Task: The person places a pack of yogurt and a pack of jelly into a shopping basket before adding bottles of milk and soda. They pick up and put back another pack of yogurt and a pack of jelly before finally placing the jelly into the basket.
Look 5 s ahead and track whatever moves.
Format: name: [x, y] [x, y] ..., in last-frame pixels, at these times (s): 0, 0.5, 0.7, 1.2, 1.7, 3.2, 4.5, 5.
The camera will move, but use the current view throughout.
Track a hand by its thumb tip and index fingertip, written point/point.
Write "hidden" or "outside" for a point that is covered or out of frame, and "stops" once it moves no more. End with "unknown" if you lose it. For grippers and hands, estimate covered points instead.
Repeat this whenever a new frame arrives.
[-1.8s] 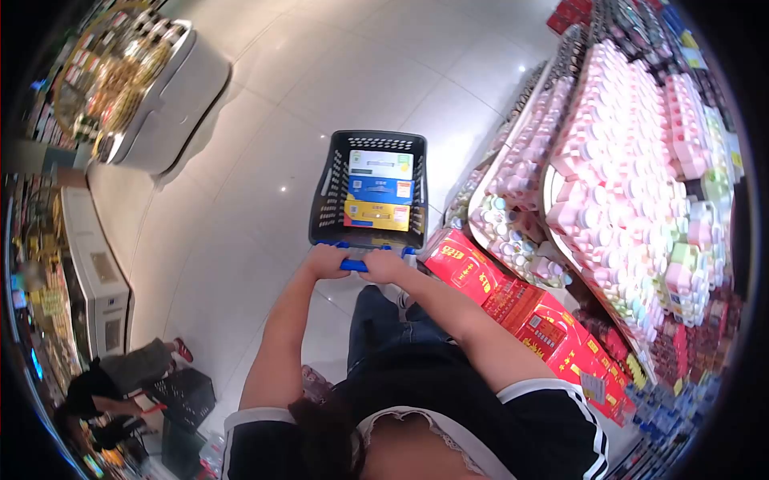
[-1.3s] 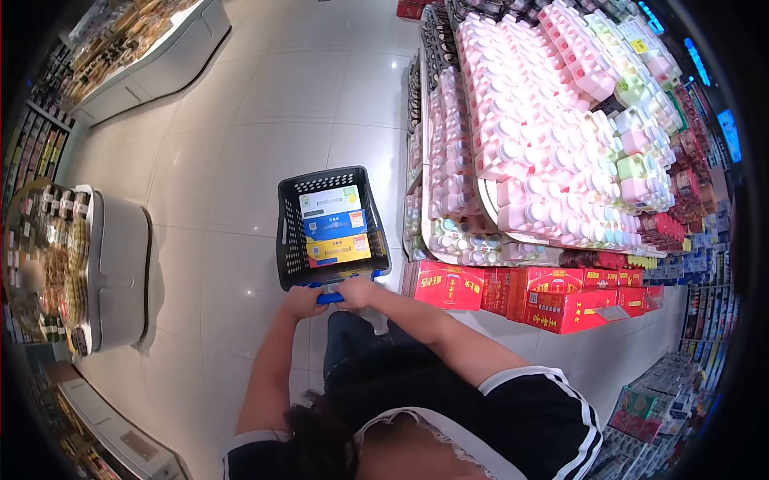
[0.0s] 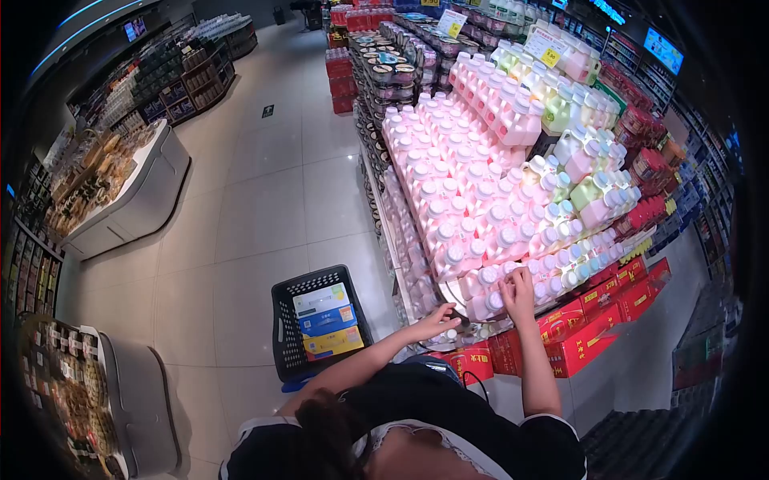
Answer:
black shopping basket with blue handle: [320, 324] [320, 324] [320, 324] [316, 322] [317, 320] [303, 243] [302, 178] [299, 162]
pack of pink yogurt bottles: [489, 292] [459, 320] [422, 339] [347, 335] [360, 348] [333, 199] stops
left hand: [458, 322]/[455, 304] [433, 321]/[438, 322] [394, 336]/[409, 338] [333, 361]/[333, 352] [321, 392]/[319, 380] [293, 276]/[297, 267] [286, 185]/[286, 181] [289, 164]/[288, 162]
right hand: [501, 284]/[508, 283] [444, 334]/[455, 319] [398, 348]/[406, 324] [338, 342]/[345, 326] [353, 350]/[355, 340] [293, 265]/[304, 271] [397, 73]/[396, 82] [410, 67]/[406, 78]

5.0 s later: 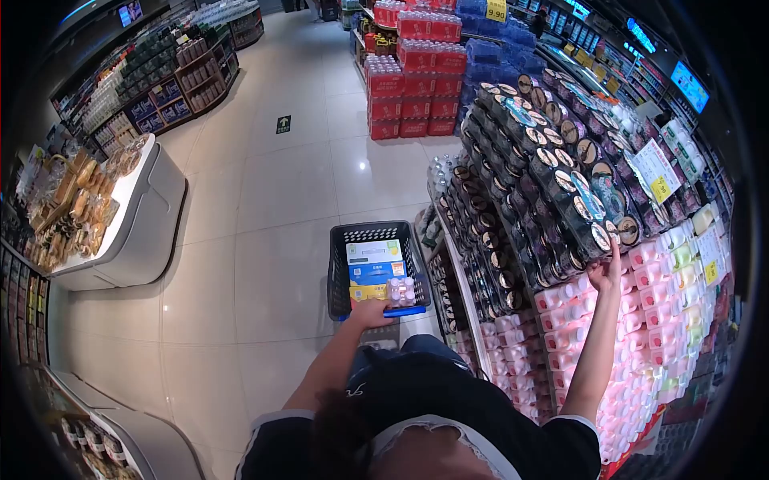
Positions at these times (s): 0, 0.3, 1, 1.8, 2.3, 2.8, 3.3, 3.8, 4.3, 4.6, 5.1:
black shopping basket with blue handle: [377, 271] [375, 262] [366, 250] [358, 232] [362, 231] [368, 219] [379, 186] [390, 148] [396, 119] [406, 106] [428, 97]
pack of black jelly cups: [589, 214] [588, 209] [567, 219] [359, 224] [359, 252] [362, 228] [447, 144] stops
left hand: [393, 320]/[387, 310] [393, 312]/[387, 303] [391, 303]/[386, 295] [386, 297]/[383, 288] [380, 292]/[379, 284] [377, 279]/[377, 273] [377, 237]/[366, 233] [383, 186]/[375, 186] [388, 139]/[384, 139] [390, 120]/[387, 120] [403, 103]/[402, 103]
right hand: [612, 236]/[600, 247] [614, 233]/[598, 229] [618, 271]/[613, 265] [374, 219]/[366, 209] [365, 240]/[353, 232] [368, 250]/[358, 242] [389, 241]/[391, 238] [396, 188]/[395, 187] [395, 148]/[398, 148] [396, 130]/[399, 130] [408, 109]/[411, 111]

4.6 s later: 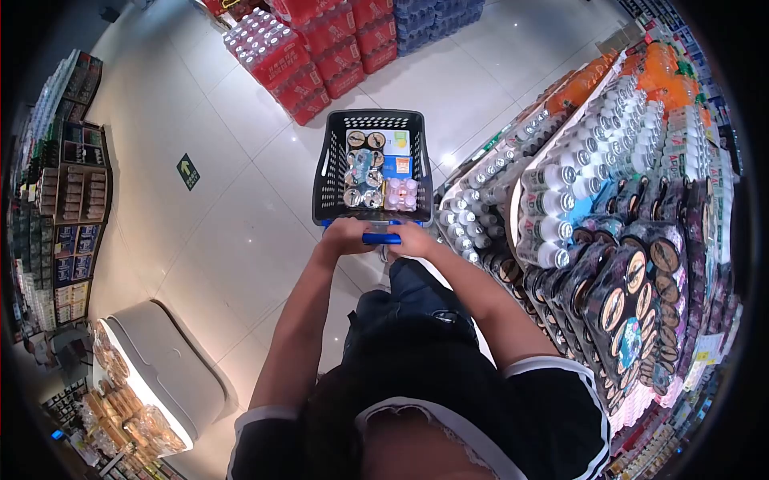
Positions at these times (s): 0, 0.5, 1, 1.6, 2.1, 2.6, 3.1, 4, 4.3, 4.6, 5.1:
black shopping basket with blue handle: [374, 170] [393, 105] [423, 72] [438, 66] [446, 62] [452, 55] [451, 68] [493, 46] [504, 35] [512, 27] [534, 21]
pack of white and green AD milk bottles: [543, 230] [543, 230] [543, 230] [546, 210] [495, 173] [468, 73] [452, 117] [502, 143] stops
left hand: [373, 244]/[363, 235] [365, 170]/[359, 162] [384, 116]/[382, 109] [399, 91]/[397, 83] [404, 87]/[407, 79] [399, 78]/[406, 73] [400, 73]/[401, 72] [447, 60]/[450, 57] [469, 44]/[471, 44] [488, 35]/[487, 35] [517, 25]/[516, 27]
right hand: [390, 249]/[391, 238] [381, 178]/[385, 173] [400, 128]/[412, 112] [541, 199]/[569, 213] [490, 147]/[513, 168] [478, 62]/[489, 74] [467, 104]/[467, 115] [453, 59]/[460, 62] [475, 53]/[480, 52] [489, 46]/[493, 46] [516, 32]/[521, 36]

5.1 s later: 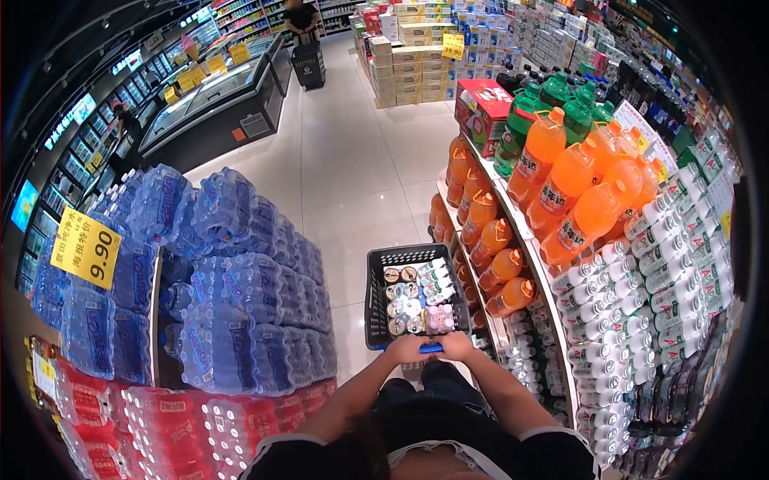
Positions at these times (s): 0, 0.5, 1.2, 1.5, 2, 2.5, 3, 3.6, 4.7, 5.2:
black shopping basket with blue handle: [416, 296] [417, 234] [405, 177] [394, 158] [388, 133] [404, 114] [417, 101] [438, 91] [450, 92] [452, 94]
cola bottle with black cap: hidden hidden hidden hidden hidden [501, 95] [501, 95] [501, 95] [451, 125] [431, 139]
left hand: [431, 355]/[426, 347] [425, 286]/[416, 280] [415, 215]/[406, 213] [408, 189]/[403, 188] [392, 157]/[387, 156] [388, 127]/[382, 125] [397, 109]/[393, 106] [423, 95]/[420, 95] [433, 93]/[430, 93] [433, 93]/[430, 95]
right hand: [434, 354]/[437, 345] [429, 286]/[431, 279] [417, 219]/[421, 215] [412, 193]/[415, 190] [394, 163]/[398, 161] [384, 135]/[389, 140] [393, 116]/[396, 117] [485, 56]/[490, 52] [449, 96]/[455, 96] [431, 115]/[431, 111]

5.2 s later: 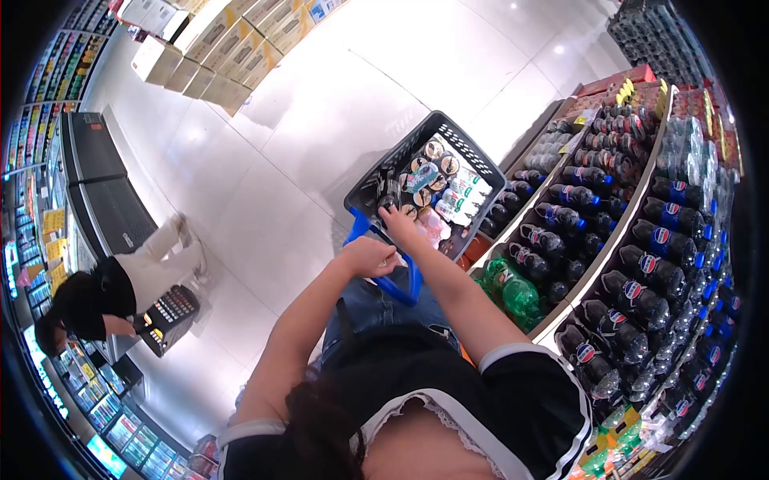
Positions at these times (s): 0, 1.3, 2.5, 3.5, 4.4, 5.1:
black shopping basket with blue handle: [424, 192] [473, 172] [559, 111] [557, 54] [534, 63] [562, 45]
cola bottle with black cap: [388, 192] [487, 120] stops
cola bottle with blue cap: hidden [671, 247] [671, 247] [674, 182] [492, 71] [554, 16]
left hand: [394, 264]/[385, 257] [426, 229]/[420, 223] [532, 140]/[525, 140] [566, 123]/[548, 110] [551, 136]/[548, 130] [573, 97]/[557, 90]
right hand: [388, 226]/[383, 212] [412, 228]/[414, 228] [607, 152]/[613, 151] [705, 161]/[713, 175] [498, 71]/[500, 62] [573, 96]/[569, 114]

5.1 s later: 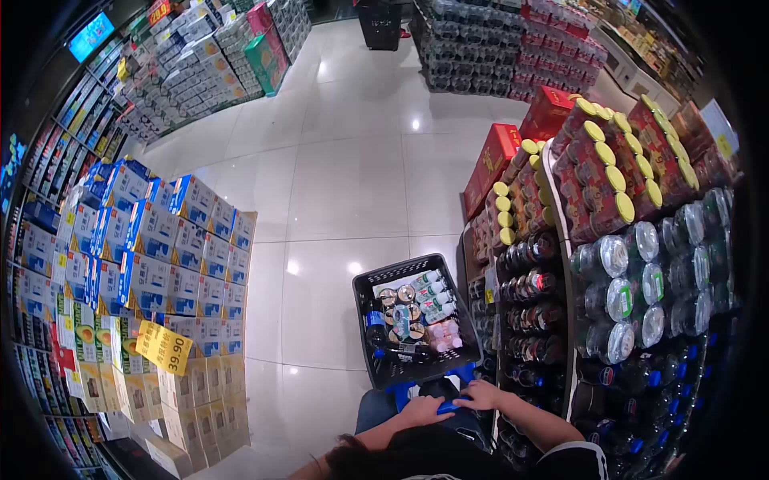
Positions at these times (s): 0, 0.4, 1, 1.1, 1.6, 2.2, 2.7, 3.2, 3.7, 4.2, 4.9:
black shopping basket with blue handle: [415, 319] [421, 293] [409, 262] [405, 255] [392, 211] [408, 179] [420, 168] [418, 165] [415, 160] [415, 162] [422, 160]
pack of red cans with yellow lids: [592, 182] [592, 182] [592, 182] [592, 182] [592, 182] [592, 182] [588, 174] [584, 163] [452, 163] [422, 189] [421, 181]
left hand: [453, 415]/[438, 406] [443, 381]/[437, 362] [422, 348]/[413, 337] [418, 340]/[407, 329] [404, 285]/[396, 277] [409, 234]/[397, 226] [410, 222]/[399, 216] [411, 222]/[400, 217] [410, 224]/[401, 218] [405, 230]/[396, 222] [406, 223]/[400, 216]
right hand: [453, 403]/[463, 396] [434, 379]/[446, 367] [419, 343]/[431, 336] [414, 335]/[425, 328] [401, 280]/[419, 280] [492, 197]/[506, 178] [594, 170]/[618, 162] [595, 167]/[609, 148] [458, 165]/[472, 158] [418, 193]/[434, 190] [436, 210]/[443, 205]

